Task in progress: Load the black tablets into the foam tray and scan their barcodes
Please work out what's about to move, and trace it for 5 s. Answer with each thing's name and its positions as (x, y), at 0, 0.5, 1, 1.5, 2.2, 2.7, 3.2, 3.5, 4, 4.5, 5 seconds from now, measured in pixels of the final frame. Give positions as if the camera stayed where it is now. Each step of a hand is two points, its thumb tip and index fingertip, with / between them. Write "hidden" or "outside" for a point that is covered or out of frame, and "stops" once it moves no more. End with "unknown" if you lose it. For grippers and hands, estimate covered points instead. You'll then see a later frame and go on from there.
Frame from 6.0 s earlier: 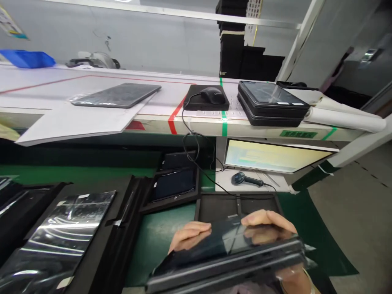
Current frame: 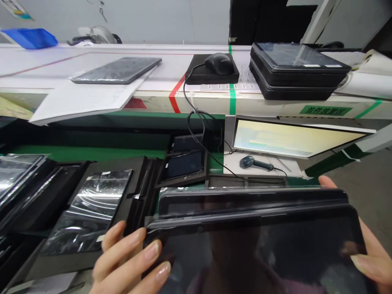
black tablet with white label: hidden hidden (245, 223) (228, 207) stops
black tablet with white label: hidden hidden (263, 182) (272, 215) (269, 210) stops
handheld barcode scanner: (254, 163) (254, 163) (254, 163) (254, 163) (254, 163) (253, 164) (339, 251) (307, 283) (289, 271) (291, 270) (248, 263)

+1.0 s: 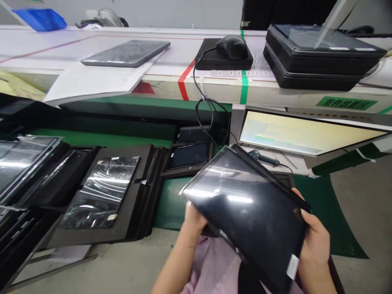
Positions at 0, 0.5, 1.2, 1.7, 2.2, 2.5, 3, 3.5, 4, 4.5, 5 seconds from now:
black tablet with white label: (248, 214) (230, 198) (232, 201) (231, 200) (231, 200) (231, 200) (231, 200) (231, 200) (231, 200) (231, 200) (235, 207)
black tablet with white label: (269, 176) (274, 209) (272, 204) (270, 203) (270, 203) (270, 203) (270, 203) (270, 203) (270, 203) (270, 203) (275, 208)
black foam tray: (283, 180) (283, 180) (283, 180) (283, 180) (283, 180) (283, 180) (283, 180) (283, 180) (283, 180) (242, 201) (245, 208)
handheld barcode scanner: (262, 158) (262, 158) (262, 158) (258, 158) (346, 248) (308, 275) (290, 262) (292, 261) (249, 251) (243, 255) (311, 257)
right hand: (300, 209)/(295, 192) (298, 229)/(298, 220) (291, 195)/(285, 189) (264, 163)/(266, 159) (351, 258)/(351, 247) (315, 290)/(313, 280) (295, 275)/(292, 265) (295, 272)/(291, 262) (251, 259)/(249, 251) (245, 260)/(245, 253) (312, 259)/(310, 251)

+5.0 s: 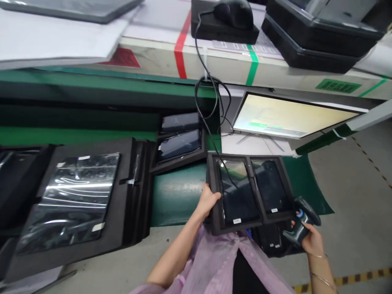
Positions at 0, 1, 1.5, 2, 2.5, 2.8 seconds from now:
black tablet with white label: (236, 192) (134, 161) (179, 144) (182, 144) stops
black tablet with white label: (272, 187) (172, 123) (177, 118) stops
black foam tray: (254, 190) (152, 143) (178, 133) stops
handheld barcode scanner: (303, 220) (241, 169) (281, 161) (263, 142) stops
dark tablet in protective film: hidden (266, 185) (266, 185) (266, 185) (278, 184) (315, 184)
left hand: (218, 196)/(214, 188) (135, 193)/(127, 196) (185, 156)/(186, 158) (227, 182)/(227, 184) (265, 184)/(259, 178) (281, 174)/(268, 155)
right hand: (301, 222)/(298, 216) (239, 172)/(235, 165) (282, 157)/(279, 158) (263, 144)/(261, 145) (283, 187)/(284, 184) (308, 178)/(298, 171)

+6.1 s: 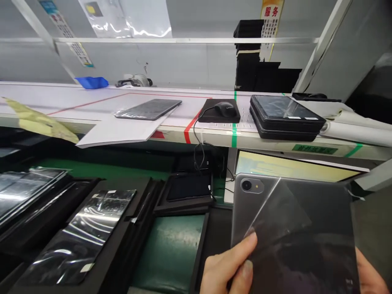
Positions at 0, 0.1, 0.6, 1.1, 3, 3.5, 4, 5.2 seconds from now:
dark tablet in protective film: hidden hidden hidden (264, 277) (245, 278) (254, 287) (262, 288) outside
dark tablet in protective film: hidden hidden hidden (256, 249) (245, 250) (254, 258) (258, 250) (259, 261)

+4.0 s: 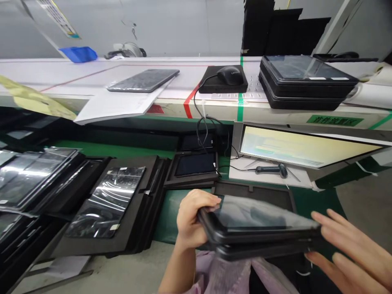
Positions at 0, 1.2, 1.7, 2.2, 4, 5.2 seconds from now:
dark tablet in protective film: (263, 247) (245, 279) (217, 285) (215, 264) outside outside
dark tablet in protective film: (260, 217) (262, 225) (241, 235) (243, 230) outside outside
left hand: (214, 213)/(217, 207) (217, 241)/(217, 222) (190, 247)/(196, 236) (191, 244)/(198, 233) outside outside
right hand: (308, 258)/(309, 253) (259, 260)/(242, 238) unknown

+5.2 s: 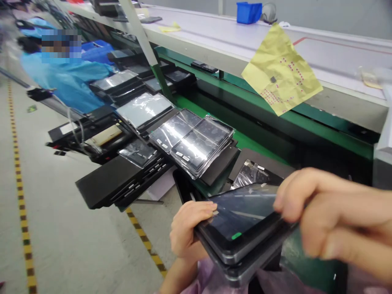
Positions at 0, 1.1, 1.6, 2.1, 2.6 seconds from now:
dark tablet in protective film: (254, 257) (258, 283) (264, 251) (278, 226) (288, 238)
dark tablet in protective film: (248, 212) (262, 224) (264, 216) (260, 203) (270, 214)
left hand: (206, 232)/(211, 218) (213, 232)/(219, 223) (236, 224)/(242, 221) (240, 207)/(234, 186) (240, 210)/(245, 208)
right hand: (298, 223)/(301, 242) (281, 266)/(283, 288) (292, 246)/(294, 250) (306, 230)/(324, 236) (311, 232)/(326, 231)

